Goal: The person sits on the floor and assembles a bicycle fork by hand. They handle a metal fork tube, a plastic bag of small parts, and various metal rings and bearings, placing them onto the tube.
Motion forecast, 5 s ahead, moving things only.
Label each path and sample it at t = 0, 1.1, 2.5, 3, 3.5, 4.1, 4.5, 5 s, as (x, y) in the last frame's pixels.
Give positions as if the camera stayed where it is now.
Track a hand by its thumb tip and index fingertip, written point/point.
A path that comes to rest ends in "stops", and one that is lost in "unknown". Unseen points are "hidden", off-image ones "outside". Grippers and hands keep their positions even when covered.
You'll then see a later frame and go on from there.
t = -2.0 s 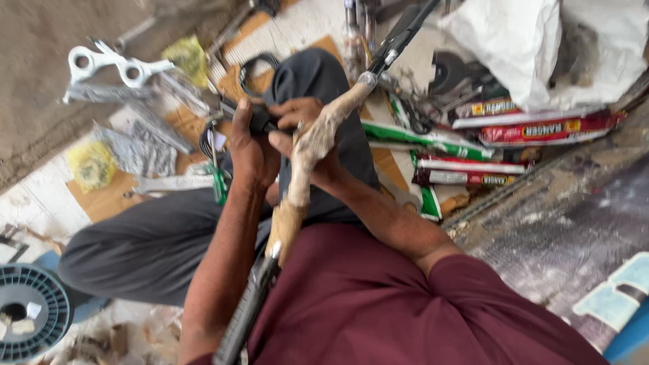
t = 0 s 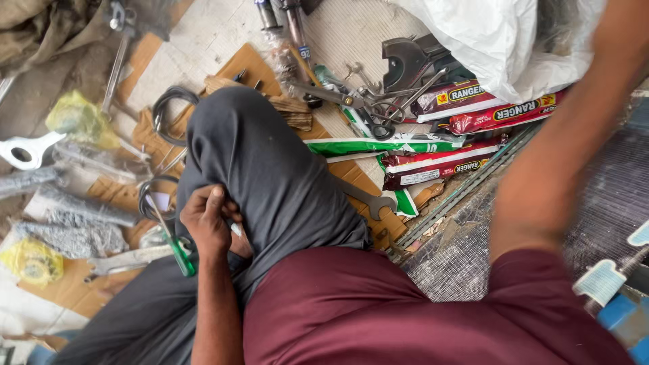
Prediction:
bicycle fork with bubble-wrapped legs: hidden outside (164, 335) (61, 269) (79, 249) (46, 277) stops
clear plastic bag of green and metal parts: (157, 239) (157, 239) (157, 239) (157, 239) (176, 243) (120, 251) (99, 231) (95, 223)
silver headset lock nut: hidden (326, 92) hidden (123, 217) (135, 174) (105, 201) stops
left hand: (218, 188)/(225, 192) (219, 231)/(215, 228) (135, 338)/(145, 281) unknown
right hand: outside (275, 2)/(283, 14) (232, 296)/(198, 260) (141, 240)/(119, 222) (186, 232)/(179, 232) (123, 239)/(126, 238) (103, 209)/(104, 187) (116, 216)/(107, 212)

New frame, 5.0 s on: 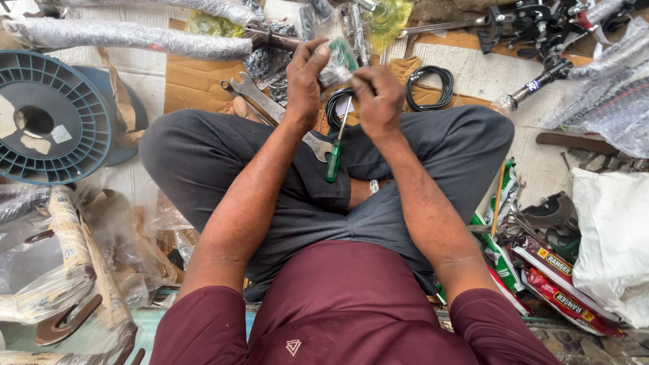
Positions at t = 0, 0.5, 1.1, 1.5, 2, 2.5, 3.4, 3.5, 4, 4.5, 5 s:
clear plastic bag of green and metal parts: (338, 63) (340, 75) (354, 79) (348, 84) (352, 90) (368, 94) (369, 87) (365, 88) (362, 81) (376, 87) (372, 85)
left hand: (323, 52)/(328, 42) (336, 67)/(334, 56) (350, 78)/(351, 57) (348, 82)/(350, 70) (339, 89)/(339, 72) (363, 93)/(368, 78) (357, 89)/(365, 70) (362, 98)/(366, 80) (359, 72)/(350, 61) (362, 68)/(357, 64) (368, 81)/(357, 64)
right hand: (351, 79)/(356, 70) (343, 96)/(345, 78) (367, 68)/(360, 63) (360, 80)/(356, 72) (365, 100)/(362, 82) (375, 88)/(376, 78) (379, 75)/(378, 71) (375, 82)/(375, 75) (390, 72)/(379, 71) (403, 117)/(412, 98) (524, 241)/(529, 214)

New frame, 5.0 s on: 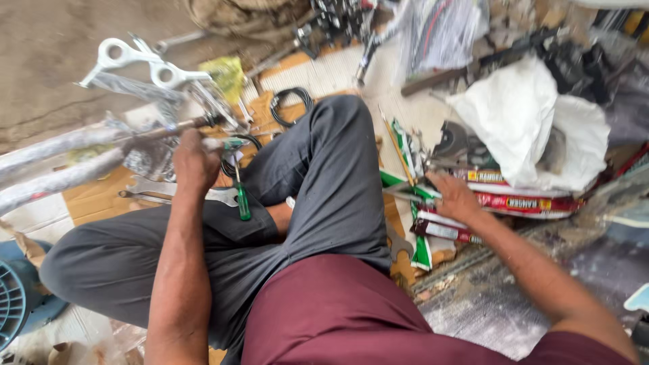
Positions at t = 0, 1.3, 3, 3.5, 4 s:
clear plastic bag of green and metal parts: (223, 145) (195, 132) (226, 150) (236, 142) (234, 134)
dark metal cutting tool: (408, 187) (483, 181) (332, 157) hidden hidden
left hand: (221, 144)/(203, 136) (193, 124)/(183, 120) (181, 150)/(182, 154) (220, 140)/(212, 137) (222, 142)/(212, 142)
right hand: (439, 199)/(429, 175) (490, 189)/(473, 149) (330, 130)/(316, 128) unknown

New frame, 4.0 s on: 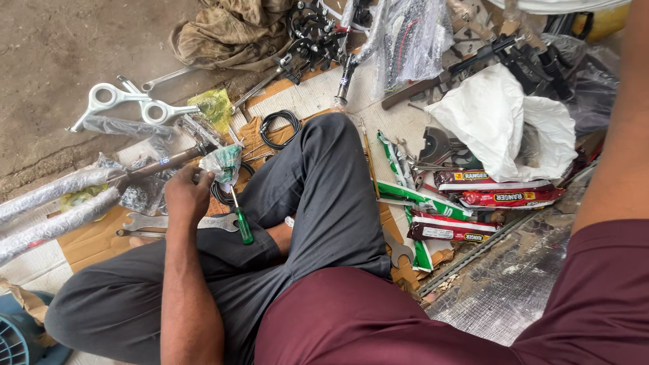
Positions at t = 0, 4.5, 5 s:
clear plastic bag of green and metal parts: (223, 163) hidden (377, 115)
left hand: (211, 172)/(202, 173) (230, 179)/(222, 178) (230, 180)/(222, 177)

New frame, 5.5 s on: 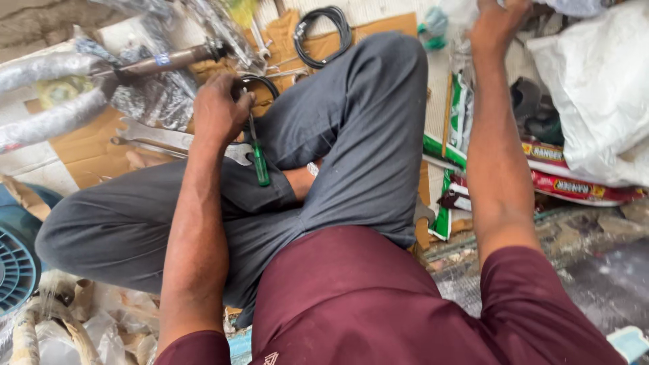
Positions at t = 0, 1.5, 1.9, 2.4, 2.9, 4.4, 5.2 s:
bicycle fork with bubble-wrapped legs: (114, 76) (114, 76) (114, 76) (114, 76) (84, 67) (136, 68) (132, 61)
small white plastic packet: hidden (139, 68) (284, 97) (264, 94) hidden hidden hidden
silver headset lock nut: (222, 48) (222, 48) (222, 48) (222, 48) (230, 25) (262, 73) (260, 65)
left hand: (252, 97)/(240, 87) (70, 69)/(99, 38) (214, 69)/(215, 54) (251, 100)/(250, 98) unknown

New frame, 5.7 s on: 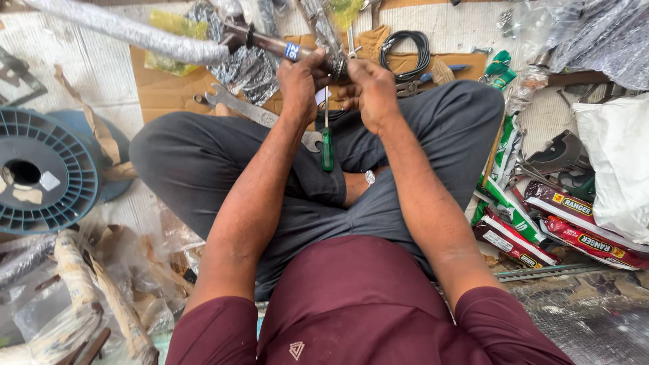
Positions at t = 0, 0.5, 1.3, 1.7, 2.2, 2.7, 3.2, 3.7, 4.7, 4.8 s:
silver headset lock nut: (346, 70) (345, 69) (343, 66) (344, 61) (342, 59) (351, 59) (353, 65) (357, 69) (382, 84) (382, 84)
right hand: (353, 67)/(349, 57) (349, 71)/(350, 63) (350, 64)/(345, 56) (347, 74)/(348, 56) (337, 66)/(336, 56) (342, 72)/(345, 47) (334, 71)/(341, 48) (368, 46)/(348, 55) unknown

